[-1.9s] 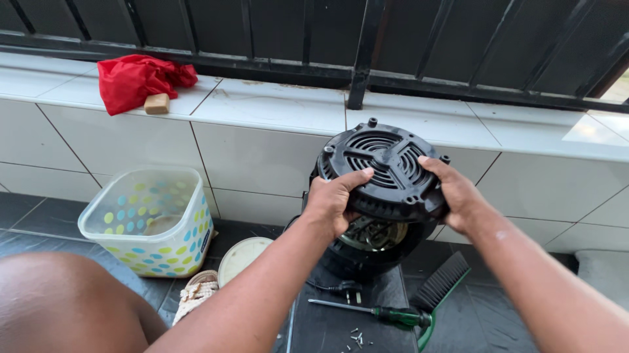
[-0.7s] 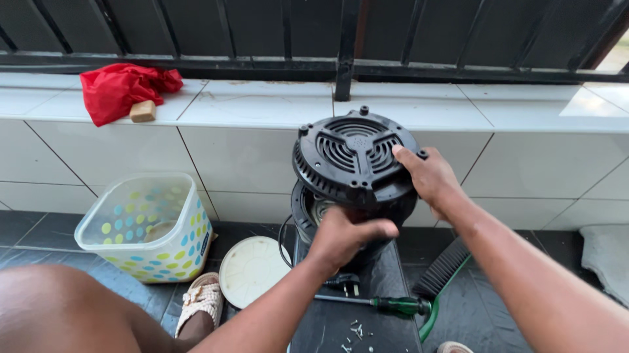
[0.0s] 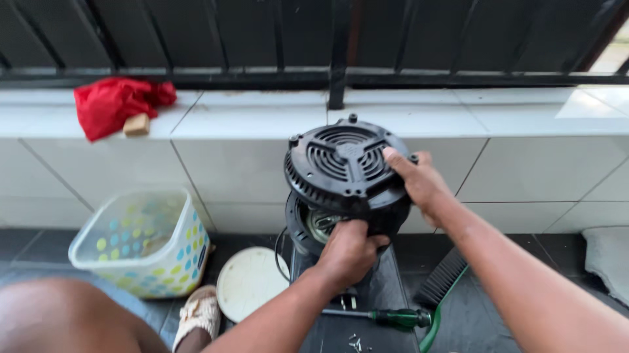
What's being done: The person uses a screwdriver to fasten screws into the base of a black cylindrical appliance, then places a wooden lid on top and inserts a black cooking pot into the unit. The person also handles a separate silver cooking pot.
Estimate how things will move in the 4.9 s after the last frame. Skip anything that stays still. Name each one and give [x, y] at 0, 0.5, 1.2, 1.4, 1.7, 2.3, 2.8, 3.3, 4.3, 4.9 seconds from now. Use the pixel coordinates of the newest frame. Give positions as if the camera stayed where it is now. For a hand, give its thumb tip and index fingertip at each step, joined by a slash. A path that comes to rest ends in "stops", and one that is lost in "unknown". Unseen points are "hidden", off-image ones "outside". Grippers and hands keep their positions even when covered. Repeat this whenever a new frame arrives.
black cylindrical air fryer body: [349, 201] [343, 201] [357, 203] [361, 203] [390, 195] [430, 211] [362, 203] [348, 205] [350, 205] [355, 204]
left hand: [386, 237]/[368, 241] [340, 240]/[314, 238] [348, 215]/[357, 208] [347, 198]/[356, 195] [352, 179]/[358, 173] [340, 212]/[355, 200] [300, 224]/[302, 216] [288, 227]/[292, 227] [296, 241]/[286, 232] [300, 252]/[282, 228]
right hand: [388, 152]/[407, 160] [369, 143]/[360, 136] [410, 211]/[378, 238] [420, 213]/[389, 224] [456, 189]/[434, 200] [460, 139]/[457, 142] [340, 154]/[339, 134] [427, 147]/[432, 144] [397, 235]/[397, 228] [415, 260]/[416, 254]

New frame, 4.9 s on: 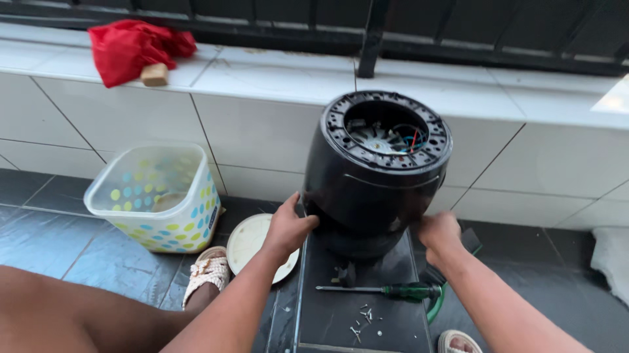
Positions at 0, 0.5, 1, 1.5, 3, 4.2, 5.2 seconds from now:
round wood-coloured lid: [258, 247] [258, 247] [265, 253] [258, 240] [401, 78] [430, 55] [421, 107]
left hand: [313, 222]/[296, 196] [261, 206]/[259, 221] [235, 258]/[247, 271] [246, 240]/[249, 241] [328, 76]/[330, 80] [335, 77]/[330, 65] [318, 83]/[319, 76]
right hand: [424, 240]/[425, 235] [381, 143]/[377, 135] [265, 226]/[262, 212] [270, 246]/[272, 223] [460, 79]/[455, 80] [478, 75]/[473, 58] [478, 90]/[463, 86]

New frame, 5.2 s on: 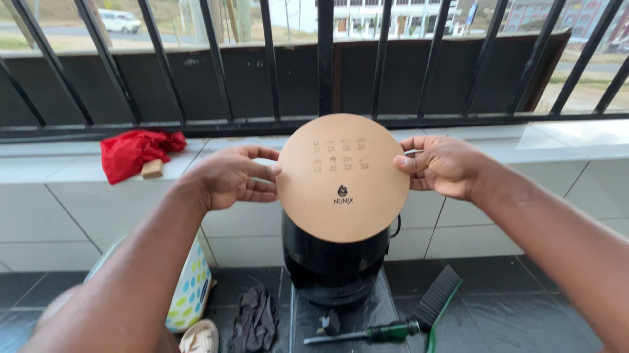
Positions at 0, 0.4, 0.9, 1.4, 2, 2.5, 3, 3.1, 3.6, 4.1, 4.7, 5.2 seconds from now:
round wood-coloured lid: [343, 177] [355, 207] [349, 200] [349, 201] [340, 195] [343, 170] [338, 185] [337, 185] [338, 186] [340, 188] [340, 192] [339, 194]
left hand: [279, 167]/[281, 161] [289, 189]/[292, 186] [286, 191]/[289, 184] [285, 191]/[288, 186] [277, 179]/[279, 174] [292, 171]/[291, 165] [288, 187]/[286, 185] [288, 187]/[285, 184] [290, 191]/[287, 182] [302, 184]/[316, 155] [365, 186]/[346, 165] [371, 197]/[350, 171]
right hand: [397, 156]/[390, 154] [412, 186]/[404, 183] [405, 193]/[402, 188] [405, 191]/[400, 189] [399, 179]/[393, 170] [377, 158]/[378, 158] [361, 184]/[373, 169] [359, 182]/[375, 167] [359, 183]/[373, 172] [360, 188]/[380, 170] [368, 190]/[384, 174] [383, 144]/[392, 169]

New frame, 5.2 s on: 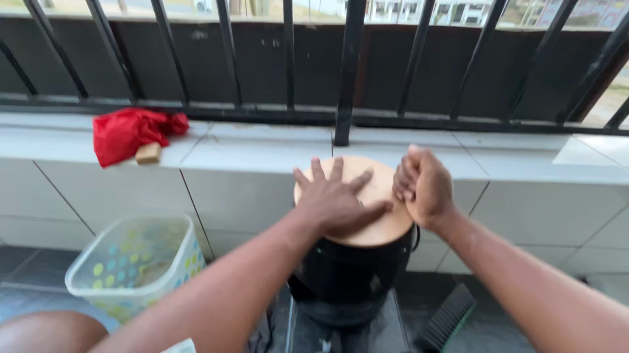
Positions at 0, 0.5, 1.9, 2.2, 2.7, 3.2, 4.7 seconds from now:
black cylindrical air fryer body: [349, 263] [349, 263] [349, 263] [349, 263] [349, 263] [350, 261] [435, 235]
round wood-coloured lid: [356, 200] [358, 206] [355, 206] [357, 208] [360, 207] [357, 200] [451, 160]
left hand: [393, 208]/[369, 173] [396, 219]/[371, 177] [347, 190]/[311, 155] [344, 193]/[298, 158] [340, 187]/[309, 163] [305, 184]/[306, 190] [345, 182]/[368, 211]
right hand: [412, 147]/[421, 178] [407, 149]/[414, 176] [354, 122]/[356, 144] [321, 138]/[321, 154] [352, 172]/[372, 148] [428, 178]/[399, 196] [532, 237]/[460, 250]

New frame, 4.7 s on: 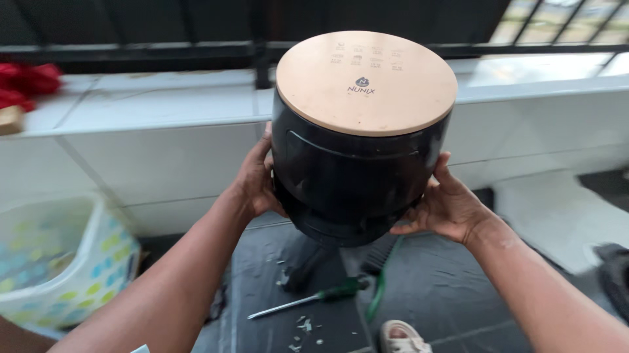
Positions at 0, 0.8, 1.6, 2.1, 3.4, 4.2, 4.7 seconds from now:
black cylindrical air fryer body: [356, 162] [277, 188] [331, 170] [293, 204] [276, 189] stops
round wood-coloured lid: [367, 81] [272, 122] [333, 103] [290, 138] [282, 123] stops
left hand: [264, 123]/[299, 154] [189, 173]/[228, 193] [238, 157]/[267, 178] [201, 189]/[230, 200] [180, 147]/[185, 159] outside outside
right hand: [445, 152]/[388, 176] [349, 166]/[315, 187] [402, 157]/[362, 176] [353, 179]/[329, 199] [162, 202]/[164, 190] outside outside

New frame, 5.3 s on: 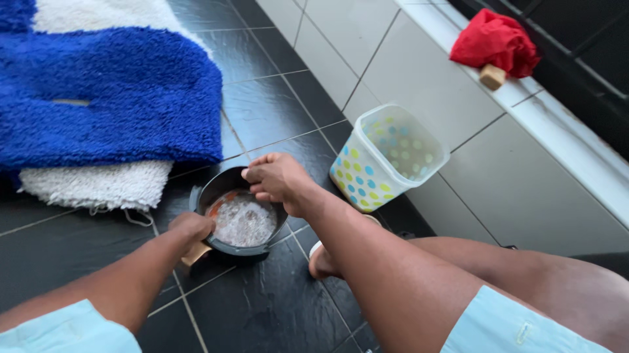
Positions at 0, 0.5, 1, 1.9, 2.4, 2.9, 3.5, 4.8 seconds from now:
black fryer pot with copper-coloured handle: [240, 213] [356, 95] [573, 137] [518, 340] outside outside outside [517, 342]
left hand: [222, 221]/[204, 226] [317, 90]/[311, 101] [553, 99]/[516, 97] [511, 267]/[507, 262] outside/[524, 341] outside/[506, 342] [539, 331]/[509, 330] [517, 282]/[516, 277]
right hand: [242, 171]/[248, 169] [369, 95]/[378, 87] outside outside outside outside outside outside

